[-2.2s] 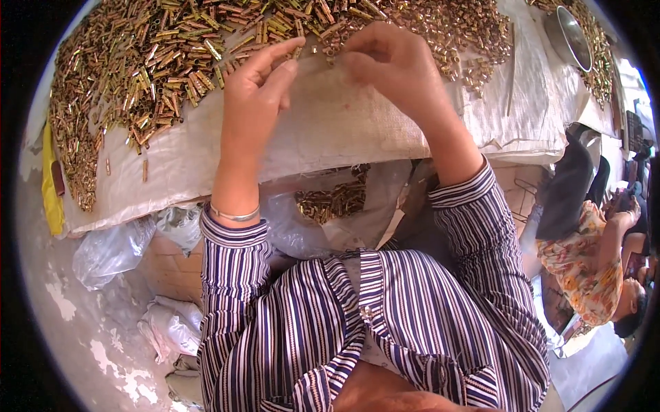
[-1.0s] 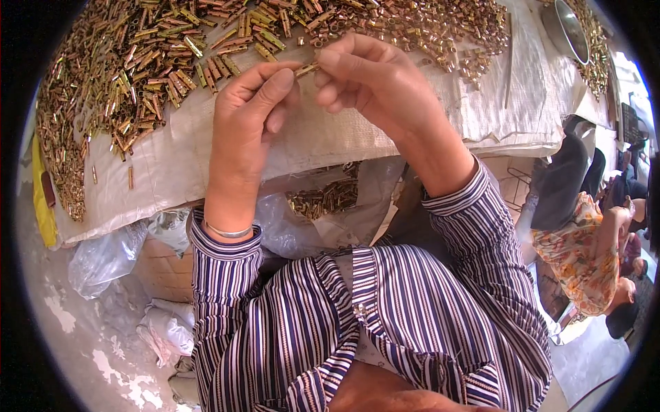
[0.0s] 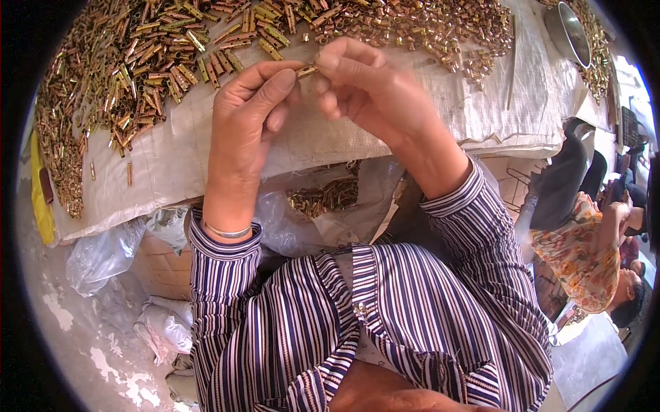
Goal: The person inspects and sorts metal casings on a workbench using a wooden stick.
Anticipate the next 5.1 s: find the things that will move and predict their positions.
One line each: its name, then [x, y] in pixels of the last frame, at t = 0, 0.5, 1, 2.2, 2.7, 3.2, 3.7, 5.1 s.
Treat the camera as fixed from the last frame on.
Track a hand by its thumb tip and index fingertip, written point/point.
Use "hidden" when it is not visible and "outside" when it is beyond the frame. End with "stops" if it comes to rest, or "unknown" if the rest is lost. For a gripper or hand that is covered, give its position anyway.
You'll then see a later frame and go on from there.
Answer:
brass-colored metal casing: [304, 72] [282, 95] [273, 70] hidden hidden hidden hidden hidden
brass-colored metal casing: hidden hidden hidden [272, 53] [294, 57] [293, 63] [295, 74] hidden
left hand: [286, 74]/[300, 66] [265, 89]/[280, 86] [254, 78]/[267, 67] [287, 47]/[266, 40] [276, 57]/[283, 53] [277, 62]/[285, 61] [281, 72]/[288, 69] [244, 64]/[225, 62]
right hand: [329, 53]/[323, 63] [304, 79]/[293, 84] [300, 34]/[304, 35] [327, 50]/[325, 41] [317, 48]/[314, 48] [317, 62]/[314, 56] [317, 68]/[315, 67] [365, 60]/[357, 48]

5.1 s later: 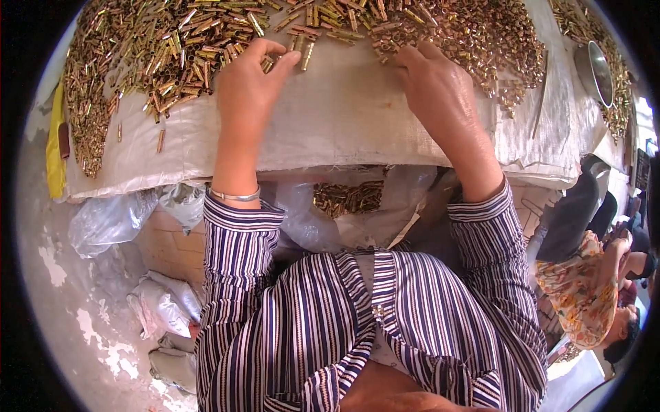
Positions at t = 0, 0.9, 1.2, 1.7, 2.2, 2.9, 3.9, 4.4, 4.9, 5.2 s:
brass-colored metal casing: [292, 47] [361, 67] [359, 68] [361, 72] [360, 75] [349, 141] hidden hidden hidden hidden
brass-colored metal casing: hidden [326, 54] [326, 54] [326, 54] [326, 54] [326, 54] [326, 54] [319, 58] [354, 69] [354, 70]
handful of brass-colored casings: [267, 64] hidden hidden hidden [310, 87] [312, 117] [292, 96] [301, 75] [296, 84] [300, 86]
left hand: [296, 55]/[277, 51] [348, 73]/[357, 66] [342, 68]/[355, 68] [343, 70]/[352, 72] [346, 73]/[351, 72] [346, 127]/[348, 131] [293, 51]/[303, 55] [325, 71]/[306, 65] [336, 72]/[343, 70] [338, 66]/[344, 68]
right hand: [411, 72]/[405, 61] [384, 63]/[379, 57] [383, 72]/[378, 60] [381, 70]/[376, 62] [377, 85]/[377, 67] [365, 167]/[357, 158] [389, 65]/[394, 54] [384, 69]/[381, 64] [377, 67]/[372, 63] [377, 67]/[371, 66]

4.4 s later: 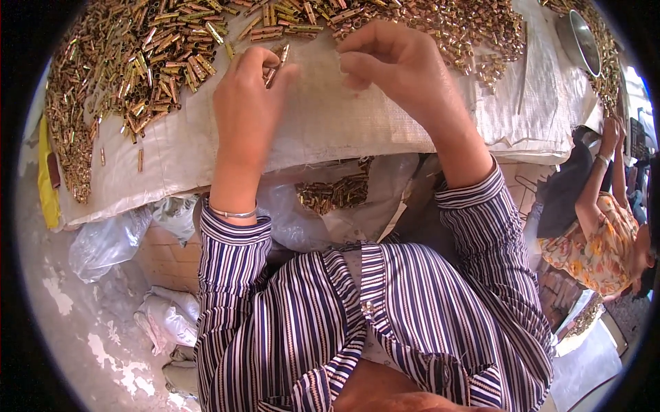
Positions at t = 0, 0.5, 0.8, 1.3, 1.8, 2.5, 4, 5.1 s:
brass-colored metal casing: [283, 57] [316, 63] [315, 64] [321, 70] [317, 75] [309, 102] hidden hidden
brass-colored metal casing: hidden hidden hidden hidden hidden hidden [297, 70] [312, 109]
handful of brass-colored casings: [268, 76] [261, 86] [264, 88] [265, 91] hidden hidden [265, 102] [268, 102]
left hand: [292, 68]/[272, 65] [298, 69]/[307, 66] [299, 62]/[308, 63] [301, 66]/[309, 73] [298, 66]/[305, 79] [299, 91]/[306, 112] [276, 63]/[284, 58] [300, 97]/[311, 96]
right hand: [348, 59]/[346, 54] [339, 58]/[335, 54] [338, 58]/[334, 58] [342, 57]/[337, 60] [335, 66]/[337, 69] [335, 97]/[330, 107] [323, 78]/[318, 66] [331, 119]/[319, 113]

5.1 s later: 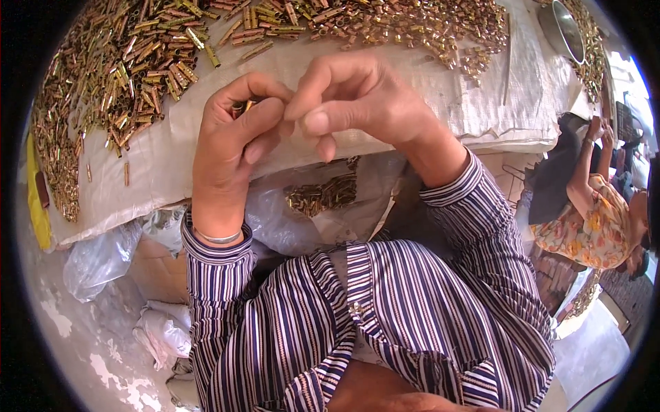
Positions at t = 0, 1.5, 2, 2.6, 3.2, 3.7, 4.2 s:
brass-colored metal casing: [257, 50] [253, 51] [302, 62] [301, 70] [304, 123] [303, 103] [296, 68]
handful of brass-colored casings: [243, 107] [235, 67] [252, 82] [250, 86] [251, 115] [256, 97] [243, 83]
left hand: [275, 100]/[286, 98] [255, 54]/[248, 54] [291, 68]/[290, 67] [289, 70]/[292, 68] [295, 112]/[293, 116] [321, 109]/[308, 94] [277, 67]/[284, 61]
right hand: [307, 120]/[295, 115] [337, 55]/[338, 48] [323, 59]/[312, 53] [322, 75]/[321, 64] [326, 150]/[310, 134] [318, 110]/[310, 114] [355, 42]/[354, 32]

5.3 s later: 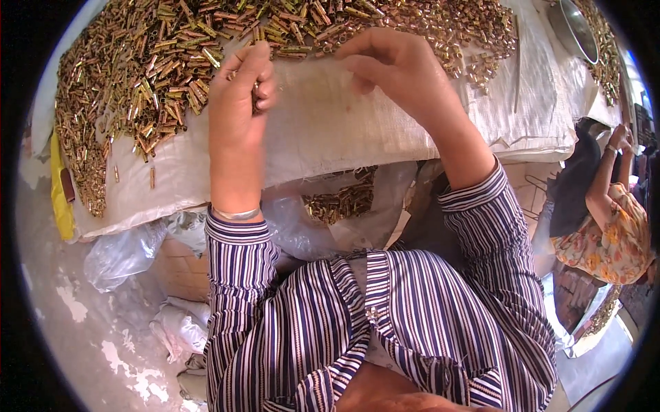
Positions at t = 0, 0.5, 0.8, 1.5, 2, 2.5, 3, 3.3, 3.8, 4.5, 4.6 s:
brass-colored metal casing: hidden [306, 58] [312, 75] [308, 78] [314, 88] [303, 110] hidden hidden hidden hidden hidden
handful of brass-colored casings: [254, 93] [262, 78] [275, 96] [264, 100] [265, 101] [284, 129] [257, 68] [271, 69] [263, 82] [265, 97] [266, 98]
left hand: [256, 49]/[261, 56] [296, 71]/[291, 62] [319, 86]/[317, 67] [294, 74]/[297, 73] [295, 78]/[300, 83] [295, 91]/[300, 103] [290, 54]/[284, 51] [284, 61]/[278, 51] [291, 74]/[288, 72] [300, 86]/[304, 85] [301, 87]/[304, 86]
right hand: [352, 64]/[345, 57] [342, 68]/[336, 61] [332, 73]/[326, 65] [326, 83]/[327, 72] [330, 87]/[330, 74] [317, 121]/[313, 119] [346, 72]/[345, 50] [339, 78]/[334, 63] [342, 61]/[333, 49] [330, 79]/[323, 70] [330, 80]/[324, 71]

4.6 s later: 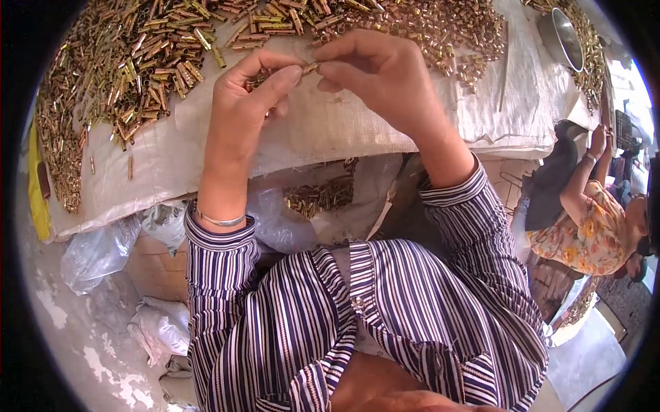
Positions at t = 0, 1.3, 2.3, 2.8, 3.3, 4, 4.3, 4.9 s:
brass-colored metal casing: hidden hidden hidden hidden hidden hidden [380, 24] [358, 77]
left hand: [297, 71]/[299, 71] [353, 167]/[350, 151] unknown
right hand: [328, 66]/[321, 57] [339, 42]/[341, 31] [367, 21]/[363, 15] [349, 77]/[340, 71] [303, 105]/[296, 87] [371, 57]/[365, 46] [432, 30]/[415, 22] [386, 77]/[378, 69]

